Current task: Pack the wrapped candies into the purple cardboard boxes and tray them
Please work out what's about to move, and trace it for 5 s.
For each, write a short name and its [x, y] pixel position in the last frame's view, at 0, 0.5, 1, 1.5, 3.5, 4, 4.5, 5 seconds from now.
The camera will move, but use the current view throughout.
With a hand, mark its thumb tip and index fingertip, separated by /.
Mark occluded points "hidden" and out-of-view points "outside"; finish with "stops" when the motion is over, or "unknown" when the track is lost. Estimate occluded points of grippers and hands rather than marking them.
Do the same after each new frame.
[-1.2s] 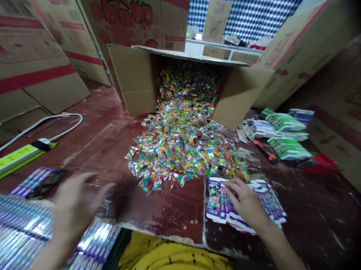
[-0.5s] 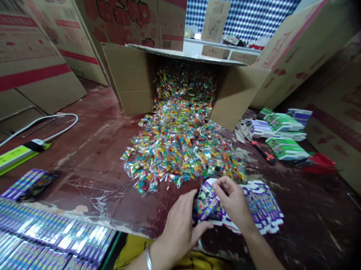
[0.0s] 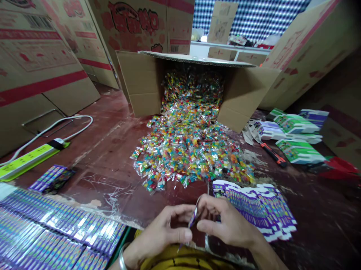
small purple candy box: [193, 217] [164, 204] [164, 205] [160, 206] hidden hidden [168, 224] [154, 236]
fanned stack of flat purple boxes: [254, 208] [254, 208] [243, 207] [239, 208] stops
left hand: [196, 238]/[202, 210] [164, 207]/[171, 199] [167, 208]/[170, 197] [162, 210]/[167, 199] unknown
right hand: [198, 228]/[196, 220] [235, 198]/[245, 180] [228, 200]/[241, 184] [224, 199]/[236, 179] unknown

